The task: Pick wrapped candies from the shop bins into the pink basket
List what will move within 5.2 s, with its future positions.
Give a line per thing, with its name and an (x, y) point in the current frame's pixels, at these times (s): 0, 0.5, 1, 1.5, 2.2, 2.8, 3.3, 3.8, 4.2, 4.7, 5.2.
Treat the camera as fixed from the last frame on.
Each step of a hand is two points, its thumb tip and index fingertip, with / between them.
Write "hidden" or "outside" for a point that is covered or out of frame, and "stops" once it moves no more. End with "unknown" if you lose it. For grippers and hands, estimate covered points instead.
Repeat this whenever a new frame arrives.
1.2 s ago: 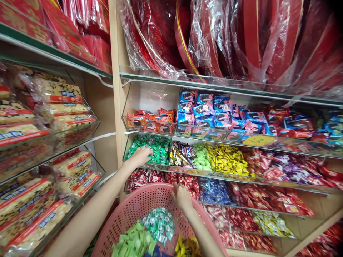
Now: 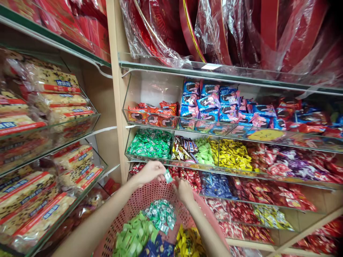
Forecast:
green and white wrapped candy: hidden hidden hidden hidden hidden hidden (158, 151) (156, 201) (157, 206) hidden hidden
left hand: (167, 171)/(165, 173) (157, 209)/(157, 210) unknown

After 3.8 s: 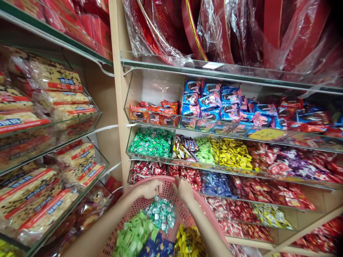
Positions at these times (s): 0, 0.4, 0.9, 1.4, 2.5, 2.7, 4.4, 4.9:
left hand: (157, 194)/(160, 194) (156, 202)/(160, 201) (169, 183)/(170, 185) (158, 148)/(160, 150) unknown

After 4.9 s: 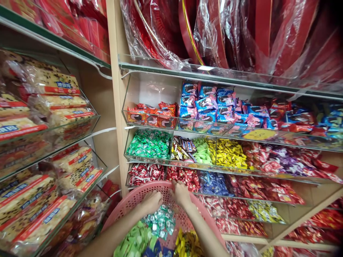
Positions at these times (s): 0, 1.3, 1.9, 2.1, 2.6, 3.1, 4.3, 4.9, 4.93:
pink perforated plastic basket: (161, 230) (167, 222) (170, 223) (171, 224) (173, 227) (173, 226) (170, 220) stops
green and white wrapped candy: hidden hidden (135, 155) (158, 168) (174, 182) (168, 198) hidden hidden hidden
left hand: (162, 200)/(160, 205) (139, 156)/(140, 155) (146, 153)/(144, 156) (160, 161)/(157, 164) (172, 179)/(172, 179) (168, 192)/(170, 190) (159, 163)/(160, 166) (139, 155)/(138, 152) (139, 155)/(137, 152)
right hand: (172, 190)/(172, 182) (178, 187)/(178, 177) (181, 186)/(181, 178) (181, 186)/(181, 178) (181, 188)/(180, 180) (179, 186)/(178, 177) (179, 182)/(179, 174) stops

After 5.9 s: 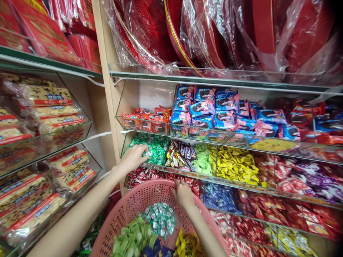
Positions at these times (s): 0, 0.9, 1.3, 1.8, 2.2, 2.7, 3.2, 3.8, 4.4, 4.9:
green and white wrapped candy: hidden hidden hidden hidden hidden hidden (154, 152) (155, 199) hidden hidden

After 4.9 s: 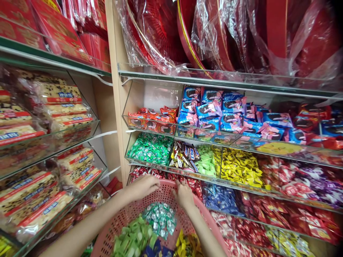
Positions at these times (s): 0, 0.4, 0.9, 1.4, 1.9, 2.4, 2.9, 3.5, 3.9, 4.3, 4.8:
green and white wrapped candy: hidden hidden hidden hidden (142, 154) (164, 179) (161, 201) hidden hidden hidden hidden
left hand: (157, 186)/(158, 189) (134, 153)/(134, 155) (135, 153)/(134, 155) (144, 146)/(141, 149) (153, 155)/(151, 157) (161, 182)/(162, 184) (159, 199)/(160, 204) (160, 202)/(160, 205) (137, 154)/(136, 155) (129, 154)/(126, 153) (129, 152)/(126, 153)

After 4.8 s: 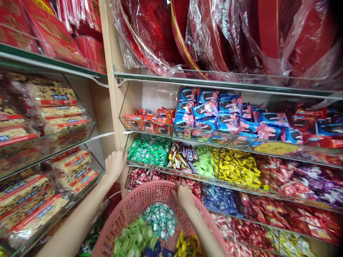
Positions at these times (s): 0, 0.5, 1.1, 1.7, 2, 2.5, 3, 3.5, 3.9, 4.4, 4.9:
green and white wrapped candy: hidden hidden (154, 157) (164, 196) (164, 205) hidden hidden hidden hidden hidden hidden
left hand: (126, 153)/(124, 155) (134, 148)/(134, 150) (151, 158)/(151, 158) (164, 195)/(164, 195) (163, 207)/(166, 206) (159, 205)/(163, 205) unknown

